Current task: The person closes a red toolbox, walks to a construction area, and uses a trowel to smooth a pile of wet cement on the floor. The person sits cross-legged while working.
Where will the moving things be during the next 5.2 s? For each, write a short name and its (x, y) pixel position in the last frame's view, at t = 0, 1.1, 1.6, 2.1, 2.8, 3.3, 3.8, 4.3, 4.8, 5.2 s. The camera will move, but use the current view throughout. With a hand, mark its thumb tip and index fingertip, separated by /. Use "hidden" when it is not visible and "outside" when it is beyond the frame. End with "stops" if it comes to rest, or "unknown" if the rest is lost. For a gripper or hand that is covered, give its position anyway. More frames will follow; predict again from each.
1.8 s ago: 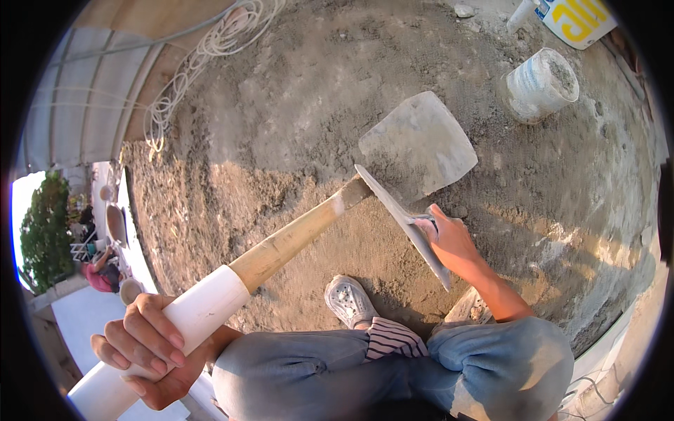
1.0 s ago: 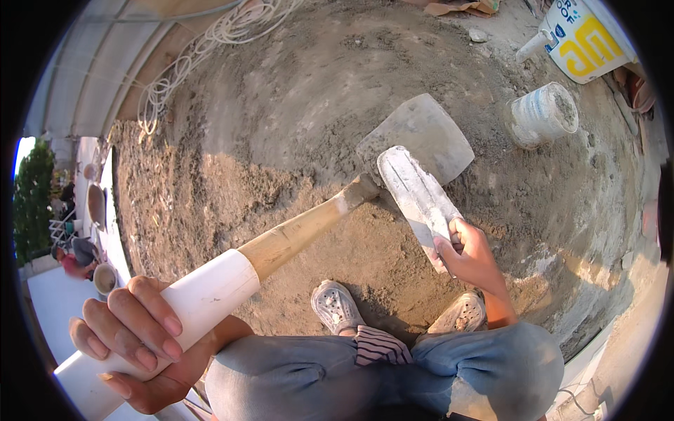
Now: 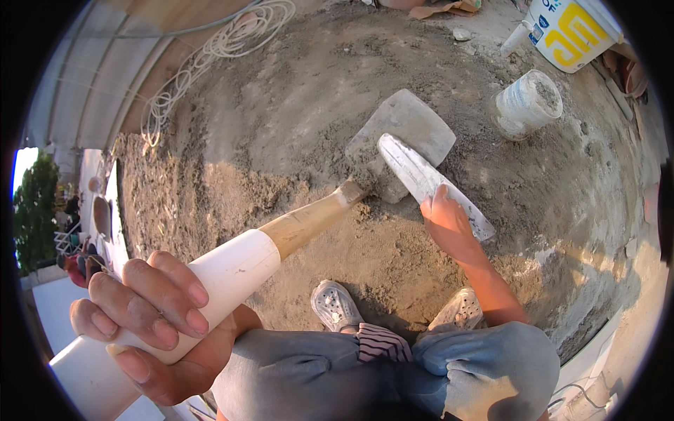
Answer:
hoe with wooden handle and white pipe sleeve: (293, 229) (253, 206) (212, 297) (207, 300) (216, 279) (232, 360) (219, 359) (205, 354) (209, 353) (233, 397)
pointed metal plastering trowel: (434, 187) (519, 230) (502, 208) (493, 169) (475, 201) (378, 156) (435, 222) (331, 165) (448, 182) (325, 159)
left hand: (128, 368)/(108, 329) (137, 220)/(131, 212) (133, 313)/(136, 316) (127, 315)/(131, 314) (164, 271)/(164, 274) (199, 358)/(202, 361) (194, 358)/(196, 360) (189, 344)/(191, 346) (184, 350)/(188, 354) (209, 415)/(215, 416)
right hand: (417, 211)/(426, 211) (533, 235)/(532, 243) (482, 209)/(496, 211) (480, 180)/(497, 168) (461, 205)/(474, 210) (358, 169)/(373, 168) (435, 210)/(434, 221) (306, 156)/(323, 163) (445, 161)/(449, 181) (322, 156)/(329, 166)

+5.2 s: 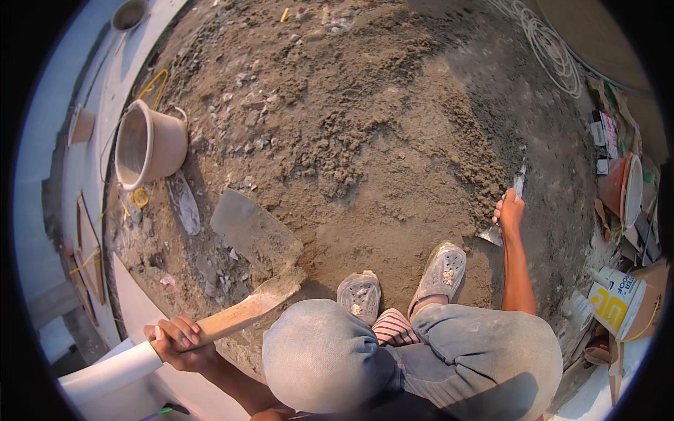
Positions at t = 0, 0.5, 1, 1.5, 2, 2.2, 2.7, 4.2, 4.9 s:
hoe with wooden handle and white pipe sleeve: (221, 324) (255, 387) (256, 384) (248, 340) (267, 321) hidden hidden hidden hidden
pointed metal plastering trowel: (510, 200) (374, 160) (464, 122) (298, 219) (563, 212) (529, 199) (538, 257) (501, 106) (552, 121)
left hand: (157, 332)/(166, 337) (223, 393)/(225, 396) (228, 387)/(236, 389) (205, 369)/(210, 371) (244, 255)/(244, 257) (267, 233)/(265, 235) (282, 219)/(278, 219) (275, 243)/(266, 237) (440, 147)/(427, 94)
right hand: (510, 195)/(506, 205) (348, 144)/(360, 162) (457, 106)/(460, 127) (278, 224)/(300, 231) (569, 199)/(558, 207) (530, 199)/(522, 212) (559, 249)/(549, 260) (506, 91)/(511, 107) (556, 106)/(549, 112)

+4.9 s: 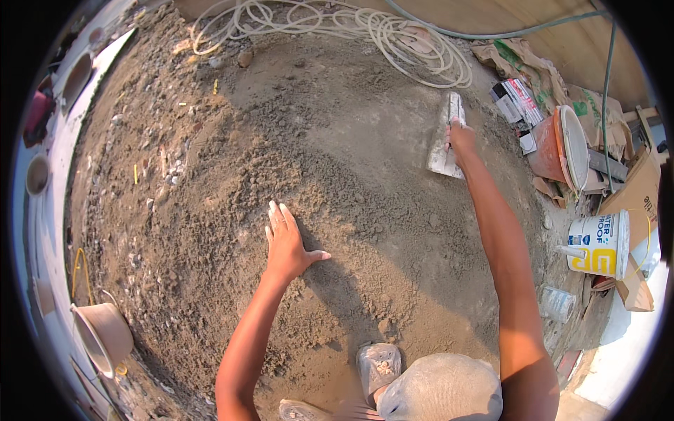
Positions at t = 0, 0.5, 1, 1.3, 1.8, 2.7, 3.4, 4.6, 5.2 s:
pointed metal plastering trowel: (449, 135) (405, 94) (333, 91) (286, 164) (446, 206) (391, 263) (395, 273) (516, 284) (543, 252)
left hand: (322, 254)/(284, 205) (327, 260)/(290, 206) (327, 257)/(302, 201) (347, 286)/(327, 248) (237, 327)/(235, 302) (187, 336)/(170, 316) (228, 335)/(212, 313) (254, 344)/(255, 323) (273, 353)/(276, 334)
right hand: (447, 114)/(442, 126) (399, 75)/(401, 90) (325, 81)/(336, 95) (263, 188)/(276, 185) (453, 198)/(449, 218) (383, 282)/(389, 275) (392, 264)/(390, 277) (512, 263)/(507, 273) (539, 243)/(534, 254)

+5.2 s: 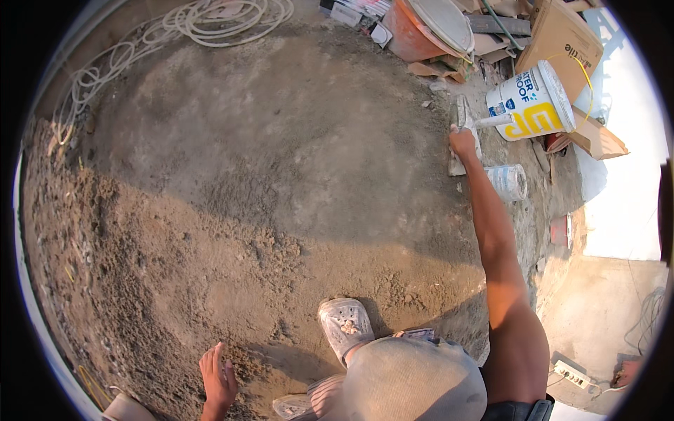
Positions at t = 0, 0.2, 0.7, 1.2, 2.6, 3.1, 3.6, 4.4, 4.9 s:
pointed metal plastering trowel: (462, 135) (456, 129) (433, 122) (287, 128) (118, 369) (180, 348) outside (193, 411) (201, 404)
left hand: (228, 363)/(220, 345) (225, 362)/(217, 343) (225, 362)/(219, 343) (242, 352)/(234, 331) (214, 418)/(206, 409) outside unknown
right hand: (452, 127)/(453, 140) (447, 119)/(447, 135) (424, 115)/(432, 126) (264, 151)/(276, 153) (116, 372)/(127, 366) (167, 350)/(181, 349) outside outside/(205, 415) (201, 409)/(214, 409)

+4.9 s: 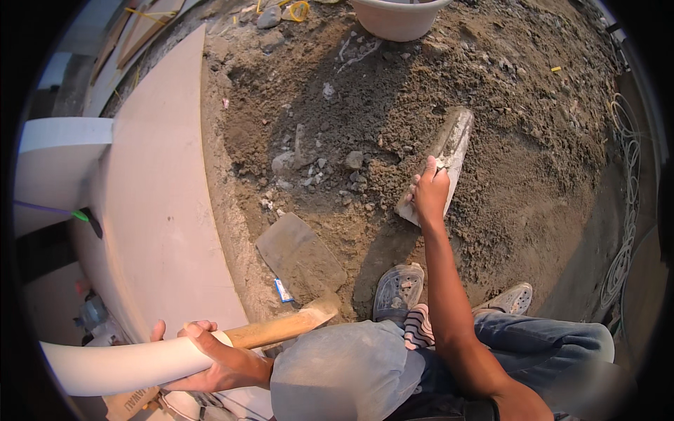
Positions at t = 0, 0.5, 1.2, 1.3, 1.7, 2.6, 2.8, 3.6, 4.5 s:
hoe with wooden handle and white pipe sleeve: (251, 336) (252, 342) (254, 335) (253, 333) (307, 276) (266, 303) (308, 300) hidden hidden
pointed metal plastering trowel: (441, 165) (335, 118) (461, 160) (519, 206) (535, 197) (504, 150) (483, 118) (585, 283) (605, 188)
left hand: (186, 323)/(154, 351) (190, 332)/(151, 355) (180, 321)/(147, 341) (179, 318)/(143, 338) (178, 287)/(127, 310) (176, 260)/(109, 283) (182, 252)/(113, 271) (338, 197)/(237, 214) (502, 242)/(478, 218)
right hand: (431, 156)/(420, 171) (313, 129)/(322, 137) (444, 168)/(439, 181) (523, 193)/(511, 202) (539, 196)/(526, 199) (491, 126)/(483, 143) (457, 109)/(467, 129) (595, 276)/(586, 280) (610, 181)/(603, 187)

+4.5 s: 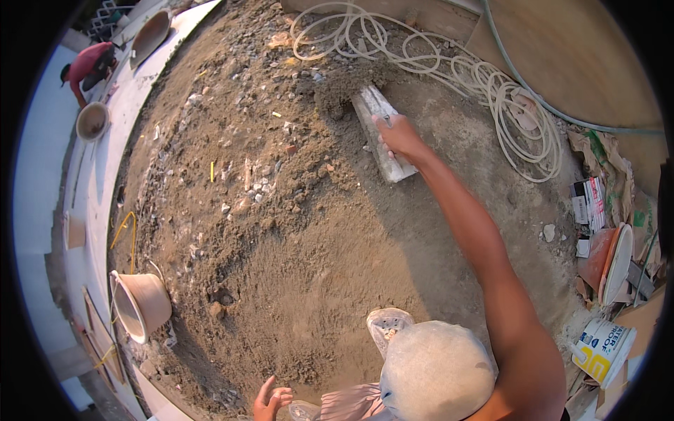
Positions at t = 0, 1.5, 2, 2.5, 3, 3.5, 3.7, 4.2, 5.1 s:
pointed metal plastering trowel: (383, 132) (325, 188) (410, 201) (504, 191) (486, 212) (578, 235) (579, 236) (344, 227) (586, 263)
left hand: (281, 390)/(271, 376) (340, 343)/(366, 335) (336, 330)/(363, 322) (339, 310)/(357, 300) (329, 307)/(348, 300) (330, 311)/(350, 301) (320, 315)/(338, 303) (342, 313)/(364, 311) (286, 299)/(299, 294)
right hand: (375, 119)/(382, 134) (308, 197)/(319, 198) (391, 223)/(396, 226) (512, 172)/(502, 180) (474, 217)/(473, 222) (567, 237)/(573, 240) (565, 236)/(570, 239) (328, 244)/(340, 246) (577, 270)/(585, 269)

